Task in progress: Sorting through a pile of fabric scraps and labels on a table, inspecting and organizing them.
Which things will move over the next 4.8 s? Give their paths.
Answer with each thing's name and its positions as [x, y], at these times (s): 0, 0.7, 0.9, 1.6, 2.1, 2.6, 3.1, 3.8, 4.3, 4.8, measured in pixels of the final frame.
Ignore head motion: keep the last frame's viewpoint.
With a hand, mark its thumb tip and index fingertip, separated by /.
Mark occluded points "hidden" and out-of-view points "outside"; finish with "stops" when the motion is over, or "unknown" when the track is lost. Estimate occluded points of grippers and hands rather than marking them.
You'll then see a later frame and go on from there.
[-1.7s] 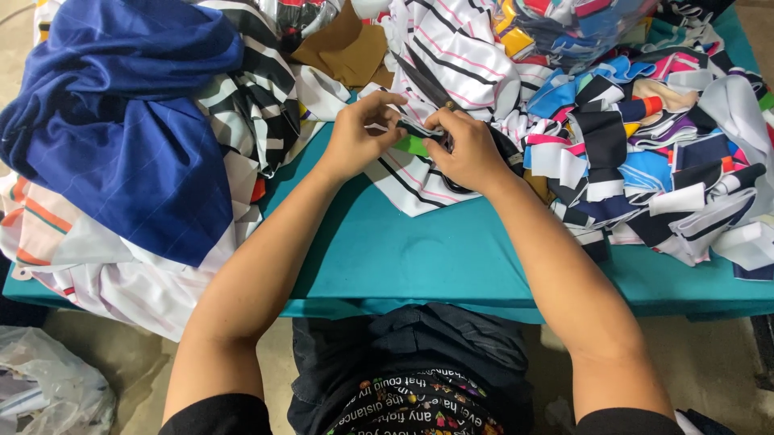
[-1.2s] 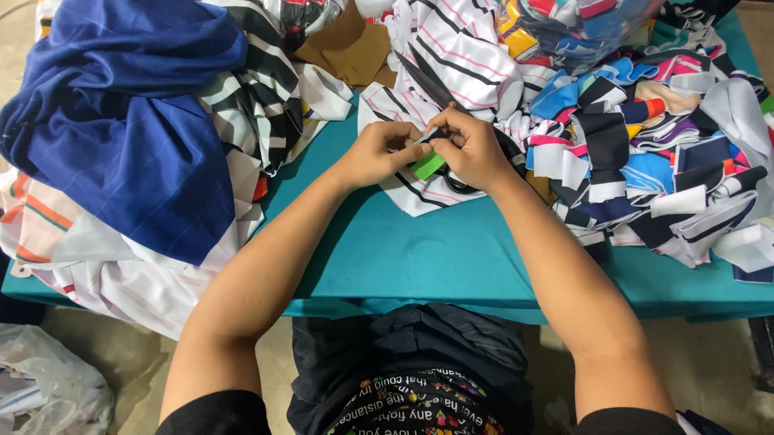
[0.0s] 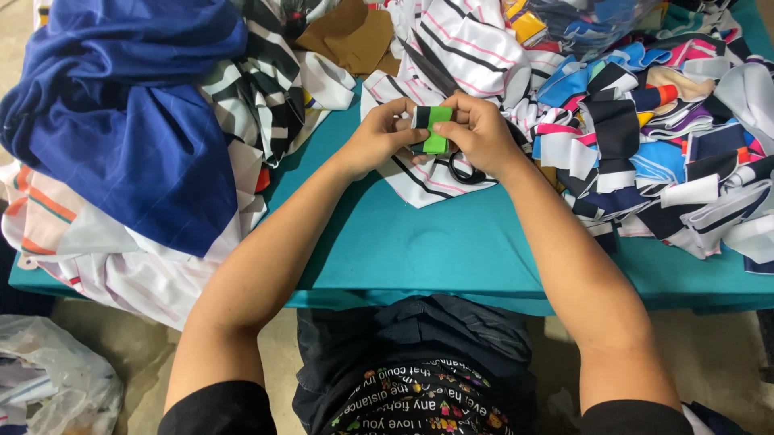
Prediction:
green, black and white fabric scrap: [433, 127] [428, 132] [429, 131] [427, 128] [429, 119] [432, 119] [428, 123] [427, 120] [477, 72] hidden
left hand: [427, 134]/[428, 129] [421, 130]/[424, 121] [417, 127]/[422, 120] [423, 132]/[415, 120] [421, 129]/[422, 108] [424, 121]/[418, 121] [419, 107]/[414, 114] [418, 117]/[419, 106] [420, 121]/[422, 117] [422, 135]/[427, 131]
right hand: [437, 125]/[434, 119] [437, 130]/[426, 121] [436, 126]/[426, 119] [433, 129]/[425, 118] [430, 131]/[429, 118] [429, 129]/[427, 120] [425, 131]/[424, 137] [434, 126]/[428, 119] [479, 84]/[481, 69] outside/[623, 15]

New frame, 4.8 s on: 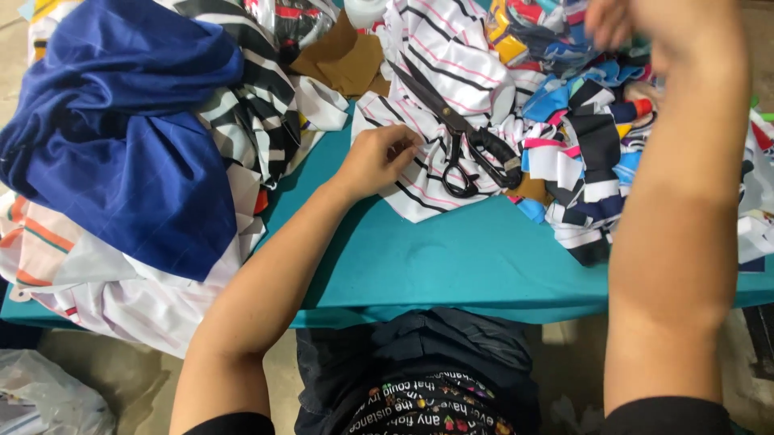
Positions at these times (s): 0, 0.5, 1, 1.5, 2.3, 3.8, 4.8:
purple and white fabric strip: [664, 125] [664, 125] [664, 125] [664, 125] [664, 125] [664, 125] [647, 127]
folded white and black fabric scrap: [669, 195] [669, 195] [669, 195] [668, 202] [667, 212] [642, 210] [632, 205]
light blue and pink fabric scraps: [639, 168] [639, 168] [639, 168] [639, 168] [648, 153] [699, 154] [699, 154]
left hand: [414, 151]/[419, 147] [421, 156]/[426, 156] [424, 157]/[426, 152] [497, 157]/[498, 150] [642, 147]/[652, 133] [632, 191]/[677, 148] [638, 116]/[636, 119]
right hand: outside/[596, 36] [530, 119]/[522, 102] [568, 183]/[561, 166] [630, 201]/[672, 173] [667, 212]/[704, 199] [659, 210]/[656, 201] [638, 200]/[643, 200]

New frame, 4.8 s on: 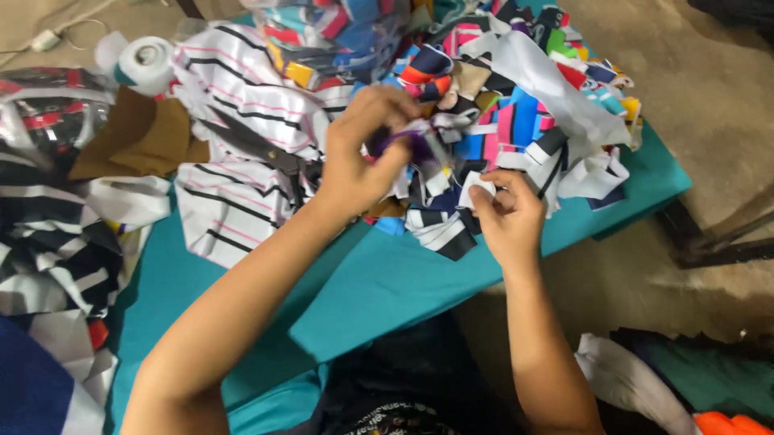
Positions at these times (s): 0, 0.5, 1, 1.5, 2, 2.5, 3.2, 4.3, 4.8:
purple and white fabric strip: [411, 145] [262, 245] [252, 249] [248, 239] [252, 243] [260, 239] [269, 236] [250, 235] [198, 233]
folded white and black fabric scrap: [476, 190] [483, 152] hidden hidden hidden hidden hidden hidden hidden
left hand: [399, 136]/[399, 139] [258, 202]/[247, 204] [240, 203]/[243, 191] [229, 208]/[220, 188] [232, 209]/[222, 181] [231, 209]/[235, 190] [232, 205]/[242, 189] [225, 209]/[232, 206] [140, 193]/[156, 186]
right hand: [475, 187]/[482, 184] [486, 144]/[487, 149] [288, 202]/[270, 169] [259, 216]/[248, 193] [249, 215]/[247, 181] [252, 210]/[237, 186] [270, 195]/[253, 197] [243, 221]/[238, 192] [238, 274]/[220, 250]

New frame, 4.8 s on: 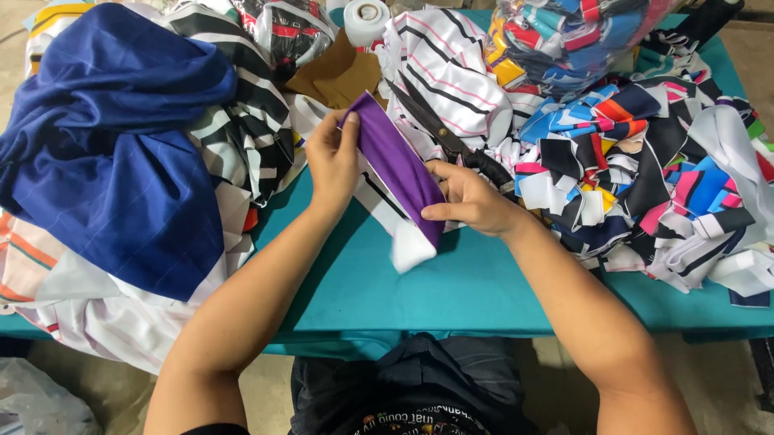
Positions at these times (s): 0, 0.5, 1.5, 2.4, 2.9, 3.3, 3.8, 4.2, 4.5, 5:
purple and white fabric strip: [395, 167] [406, 168] [429, 171] [429, 163] [405, 173] [393, 164] [389, 150] [397, 127] [415, 132] [401, 123]
left hand: [351, 116]/[364, 116] [351, 127]/[364, 111] [394, 162]/[412, 141] [430, 173]/[453, 203] [379, 124]/[385, 104] [343, 115]/[354, 96] [317, 101]/[339, 89] [307, 101]/[326, 90] [321, 99]/[342, 100] [301, 101]/[312, 113]
right hand: [416, 215]/[408, 188] [430, 183]/[426, 187] [438, 180]/[427, 168] [453, 162]/[442, 145] [433, 199]/[420, 190] [440, 187]/[432, 187] [435, 177]/[440, 176] [476, 129]/[474, 137] [491, 121]/[490, 126] [493, 121]/[489, 120]

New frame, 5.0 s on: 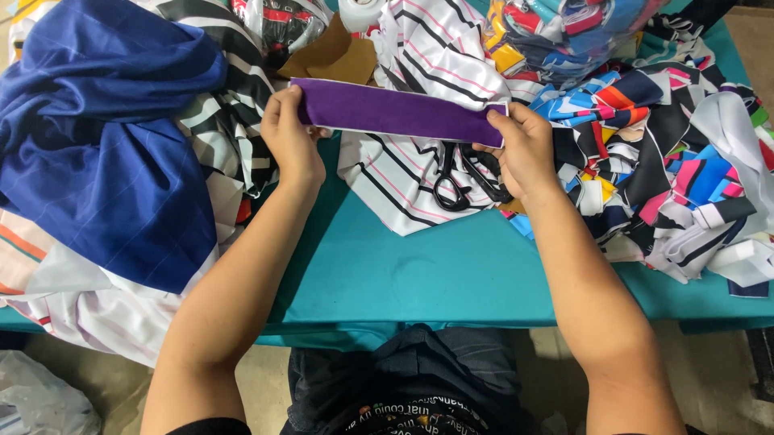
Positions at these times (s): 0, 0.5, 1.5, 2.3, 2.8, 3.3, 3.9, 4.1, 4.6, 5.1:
purple and white fabric strip: [397, 112] [397, 123] [426, 136] [407, 140] [434, 163] [421, 166] [421, 169] [420, 163] stops
left hand: [294, 90]/[305, 102] [293, 88]/[303, 100] [350, 111]/[355, 118] [327, 93]/[327, 103] [423, 153]/[413, 154] [416, 147]/[405, 150] [423, 151]/[416, 153] [429, 156]/[421, 155] [434, 163]/[420, 145] [431, 161]/[420, 152]
right hand: [491, 110]/[487, 109] [481, 112]/[481, 108] [504, 111]/[503, 114] [491, 119]/[491, 118] [445, 144]/[448, 143] [432, 154]/[433, 153] [430, 156]/[432, 154] [437, 153]/[434, 151] [435, 160]/[423, 149] [435, 149]/[431, 153]

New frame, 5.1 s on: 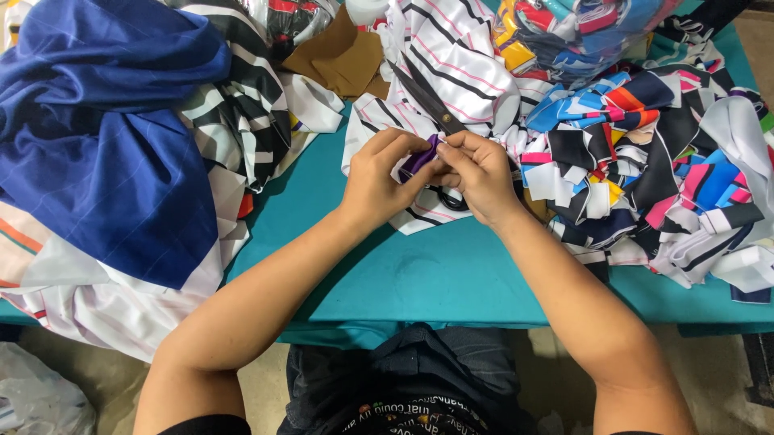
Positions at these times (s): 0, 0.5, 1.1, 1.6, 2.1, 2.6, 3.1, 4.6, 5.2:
purple and white fabric strip: [421, 158] [422, 158] [417, 155] [438, 173] [437, 177] [424, 162] [413, 118] [408, 131] [423, 132]
left hand: [438, 159]/[426, 150] [434, 161]/[427, 155] [426, 155]/[421, 150] [441, 175]/[445, 170] [450, 178]/[449, 162] [425, 137]/[426, 129] [384, 104]/[391, 97] [368, 121]/[382, 112] [385, 134]/[385, 124]
right hand: [441, 147]/[436, 151] [440, 146]/[435, 153] [445, 147]/[433, 144] [436, 171]/[433, 153] [446, 164]/[440, 164] [437, 163]/[434, 173] [440, 122]/[438, 117] [433, 139]/[431, 130] [452, 115]/[452, 109]

